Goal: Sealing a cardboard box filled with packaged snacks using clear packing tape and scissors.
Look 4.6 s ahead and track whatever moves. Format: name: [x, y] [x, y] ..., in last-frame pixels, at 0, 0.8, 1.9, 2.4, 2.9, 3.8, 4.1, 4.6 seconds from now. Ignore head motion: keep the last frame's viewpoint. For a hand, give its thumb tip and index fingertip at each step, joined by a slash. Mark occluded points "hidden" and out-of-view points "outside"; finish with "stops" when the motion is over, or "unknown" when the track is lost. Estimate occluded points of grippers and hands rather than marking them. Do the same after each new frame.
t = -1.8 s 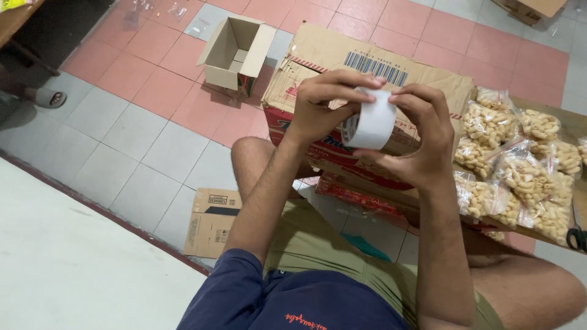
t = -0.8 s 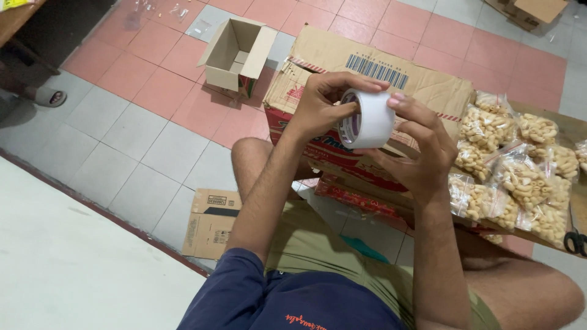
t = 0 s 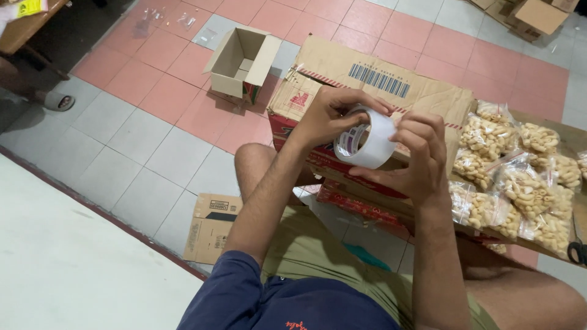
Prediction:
roll of clear packing tape: [365, 138] [369, 138] [369, 128] [372, 111] [362, 102] [369, 120] stops
left hand: [374, 119]/[384, 111] [376, 120]/[372, 111] [371, 104]/[378, 101] [363, 93]/[371, 87] [346, 87]/[347, 72] [366, 102]/[373, 96] [363, 98]/[369, 88] [364, 97]/[369, 88]
right hand: [350, 173]/[393, 138] [360, 153]/[387, 107] [386, 134]/[388, 123] [394, 132]/[396, 131] [398, 156]/[394, 148] [390, 112]/[391, 105] [397, 110]/[402, 107] [374, 147]/[390, 97]

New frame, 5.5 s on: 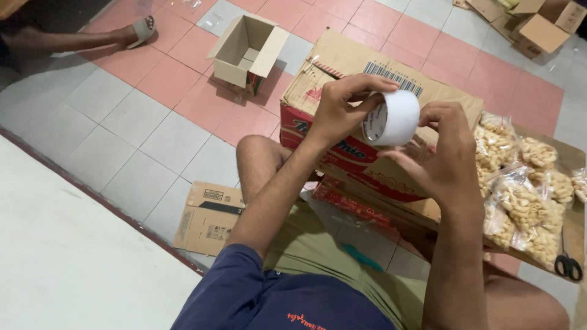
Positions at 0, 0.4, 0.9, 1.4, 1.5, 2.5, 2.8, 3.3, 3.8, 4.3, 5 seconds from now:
roll of clear packing tape: [392, 118] [390, 106] [399, 88] [405, 93] [404, 94] [421, 97] [421, 96] [418, 104] [424, 115] [418, 109] [425, 112]
left hand: [383, 99]/[390, 85] [382, 89]/[395, 72] [401, 96]/[407, 75] [398, 87]/[402, 84] [399, 86]/[403, 80] [382, 67]/[385, 72] [379, 67]/[382, 68] [373, 66]/[378, 68] [375, 72]/[377, 74] [360, 57]/[361, 59] [405, 105]/[397, 102]
right hand: [380, 152]/[421, 120] [380, 134]/[384, 123] [391, 120]/[402, 115] [389, 123]/[401, 123] [389, 121]/[400, 122] [398, 115]/[406, 94] [399, 114]/[407, 93] [398, 110]/[418, 94] [400, 110]/[433, 92] [391, 121]/[419, 89] [393, 122]/[430, 92]

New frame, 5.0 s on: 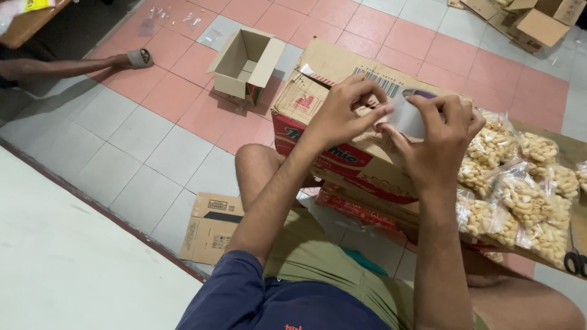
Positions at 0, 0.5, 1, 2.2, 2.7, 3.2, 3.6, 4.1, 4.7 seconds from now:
roll of clear packing tape: [410, 114] [406, 112] [416, 104] [408, 121] [414, 121] [407, 116] [400, 115] [387, 119] [325, 67]
left hand: [389, 108]/[382, 106] [385, 102]/[392, 96] [390, 121]/[393, 120] [382, 112]/[379, 107] [384, 120]/[394, 127] [384, 110]/[386, 115] [388, 127]/[375, 121] [351, 87]/[343, 87] [282, 40]/[277, 42]
right hand: [380, 125]/[413, 94] [374, 120]/[408, 94] [383, 120]/[412, 101] [405, 118]/[421, 97] [424, 115]/[431, 102] [405, 130]/[414, 91] [382, 129]/[399, 91] [382, 136]/[404, 100] [337, 77]/[322, 29]

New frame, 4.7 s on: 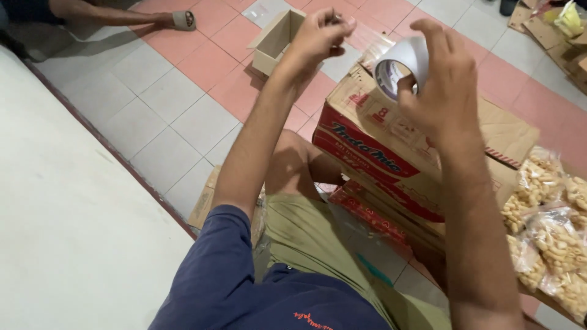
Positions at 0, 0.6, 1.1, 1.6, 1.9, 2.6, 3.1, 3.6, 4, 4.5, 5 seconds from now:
roll of clear packing tape: [402, 67] [382, 50] [382, 48] [386, 46] [380, 58] [378, 60] [379, 59] [393, 66] [384, 61] [439, 95] [514, 146]
left hand: [356, 29]/[350, 31] [329, 52]/[325, 54] [332, 52]/[328, 53] [331, 56]/[328, 61] [333, 68]/[333, 73] [348, 86]/[345, 94] [335, 65]/[345, 44] [347, 139]/[359, 55] [335, 125]/[392, 44] [335, 124]/[390, 48] [340, 122]/[394, 50]
right hand: [411, 79]/[413, 26] [386, 47]/[397, 19] [377, 40]/[391, 12] [392, 43]/outside [384, 57]/[392, 19] [382, 59]/[389, 33] [384, 58]/[389, 33] [396, 98]/[405, 46] [395, 85]/[399, 26] [446, 116]/[449, 59] [527, 158]/[545, 117]

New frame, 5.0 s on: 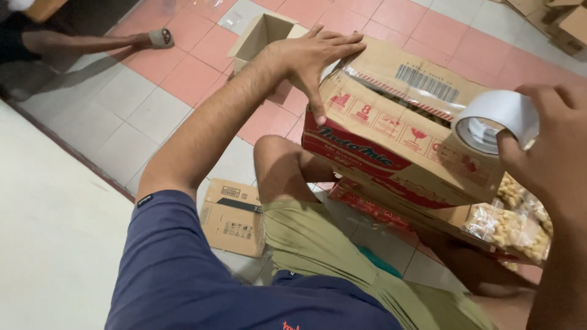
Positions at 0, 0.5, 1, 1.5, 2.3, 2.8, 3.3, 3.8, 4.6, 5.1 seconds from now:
roll of clear packing tape: [495, 123] [505, 123] [516, 138] [568, 183] [530, 193] [536, 196] [533, 196] [536, 198] [537, 203] [542, 200]
large Indomie cardboard box: [405, 120] [413, 124] [417, 134] [426, 137] [423, 130] stops
left hand: [319, 122]/[363, 43] [464, 57]/[443, 89] [449, 89]/[455, 77] [468, 66]/[451, 84] [444, 111]/[458, 79] [435, 200]/[451, 123] [433, 198]/[442, 133] [431, 198]/[446, 132] [437, 137]/[441, 119] [462, 112]/[474, 100]
right hand: [509, 133]/[521, 90] [513, 120]/[546, 102] [522, 147]/[538, 106] [579, 203]/[567, 157] [526, 202]/[519, 172] [525, 197]/[521, 173] [522, 202]/[519, 175] [522, 208]/[520, 175] [523, 193]/[520, 175] [524, 203]/[525, 176]

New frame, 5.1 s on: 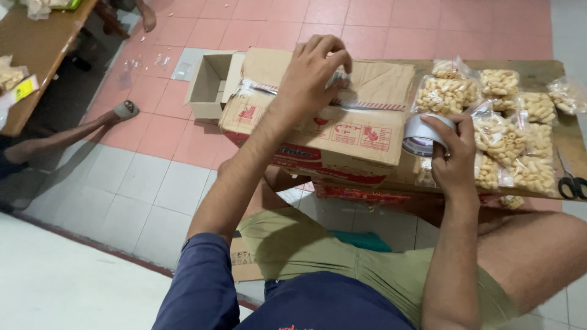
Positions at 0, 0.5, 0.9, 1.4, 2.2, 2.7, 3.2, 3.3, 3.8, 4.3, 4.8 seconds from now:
black-handled scissors: [569, 178] [569, 178] [569, 178] [569, 178] [569, 178] [573, 176] outside outside [411, 176] [397, 178] [403, 173]
left hand: [344, 82]/[346, 69] [410, 144]/[396, 125] [400, 148]/[397, 126] [404, 149]/[401, 129] [411, 168]/[389, 134] [402, 156]/[393, 128] [407, 154]/[398, 133] [410, 155]/[400, 132] [408, 151]/[396, 128] stops
right hand: [442, 141]/[425, 116] [426, 138]/[451, 117] [453, 144]/[462, 113] [434, 137]/[448, 111] [436, 155]/[461, 118] [574, 189]/[580, 185] outside outside [408, 193]/[398, 190] [404, 190]/[385, 193] [412, 182]/[396, 190]

